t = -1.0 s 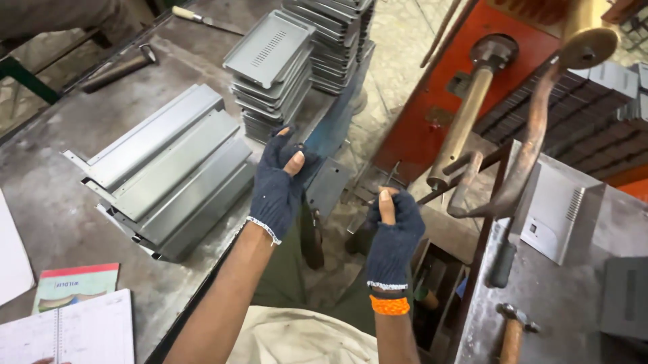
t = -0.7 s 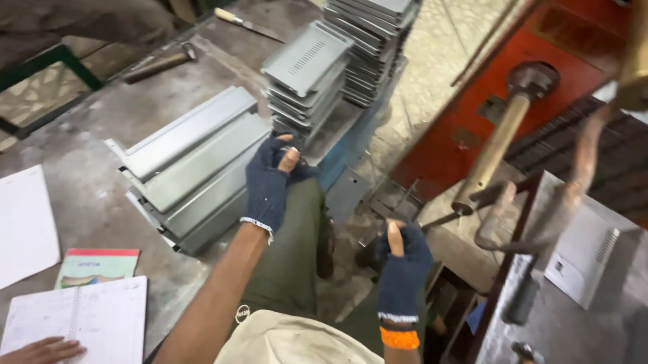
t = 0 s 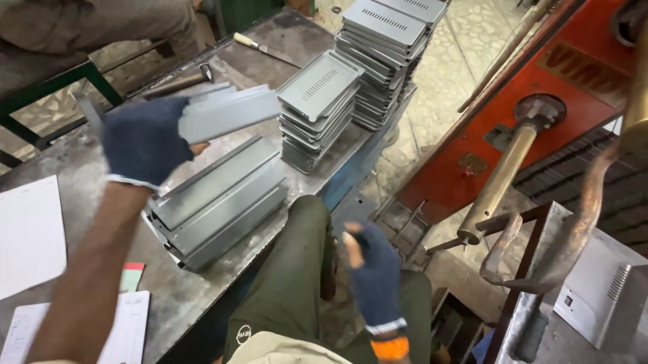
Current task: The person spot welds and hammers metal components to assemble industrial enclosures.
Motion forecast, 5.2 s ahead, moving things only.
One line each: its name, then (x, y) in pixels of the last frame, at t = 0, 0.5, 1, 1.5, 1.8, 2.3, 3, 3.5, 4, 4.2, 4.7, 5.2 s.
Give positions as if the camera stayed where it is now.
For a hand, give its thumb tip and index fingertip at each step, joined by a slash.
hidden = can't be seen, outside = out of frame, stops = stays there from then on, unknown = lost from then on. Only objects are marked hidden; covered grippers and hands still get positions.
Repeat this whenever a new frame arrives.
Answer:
bent grey sheet-metal enclosure body: (208, 113) (326, 194) (428, 207) outside outside (560, 316) (568, 312) (583, 283) (598, 273) (600, 270) (596, 277) (583, 290)
grey vented metal end panel: (320, 84) (320, 84) (334, 83) (336, 200) (386, 228) (438, 276) (468, 261) (482, 251) (499, 239) (500, 237) (491, 242) (488, 315)
left hand: (208, 146)/(189, 104) (324, 178)/(342, 120) (361, 107)/(357, 101) (349, 194)/(373, 205) (399, 233)/(427, 245) (429, 253)/(435, 285) (461, 278)/(459, 262) (474, 327)/(464, 229) (485, 311)/(478, 217) (488, 309)/(477, 214) (480, 314)/(469, 223) (466, 242)/(466, 207)
right hand: (347, 238)/(352, 227) (323, 243)/(359, 219) (400, 251)/(446, 252) (527, 363)/(540, 335) outside/(601, 341) (505, 353)/(512, 339) (486, 343)/(511, 333) (535, 314)/(535, 298) (550, 304)/(546, 284) (551, 303)/(540, 285) (537, 309)/(537, 292) (567, 352)/(572, 325)

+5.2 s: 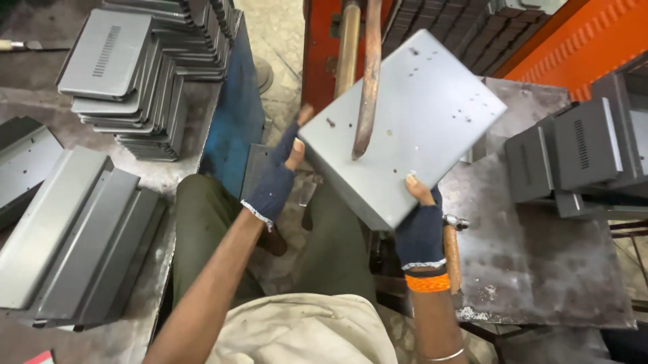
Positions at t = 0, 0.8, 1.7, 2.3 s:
bent grey sheet-metal enclosure body: (403, 126) (414, 110) (414, 109) (405, 102)
grey vented metal end panel: (346, 190) (379, 187) (381, 185) hidden
left hand: (302, 142)/(296, 112) (326, 146)/(338, 134) (327, 146)/(341, 140) (365, 178)/(339, 128)
right hand: (410, 180)/(412, 157) (443, 160)/(434, 154) (445, 161)/(436, 146) (450, 136)/(434, 129)

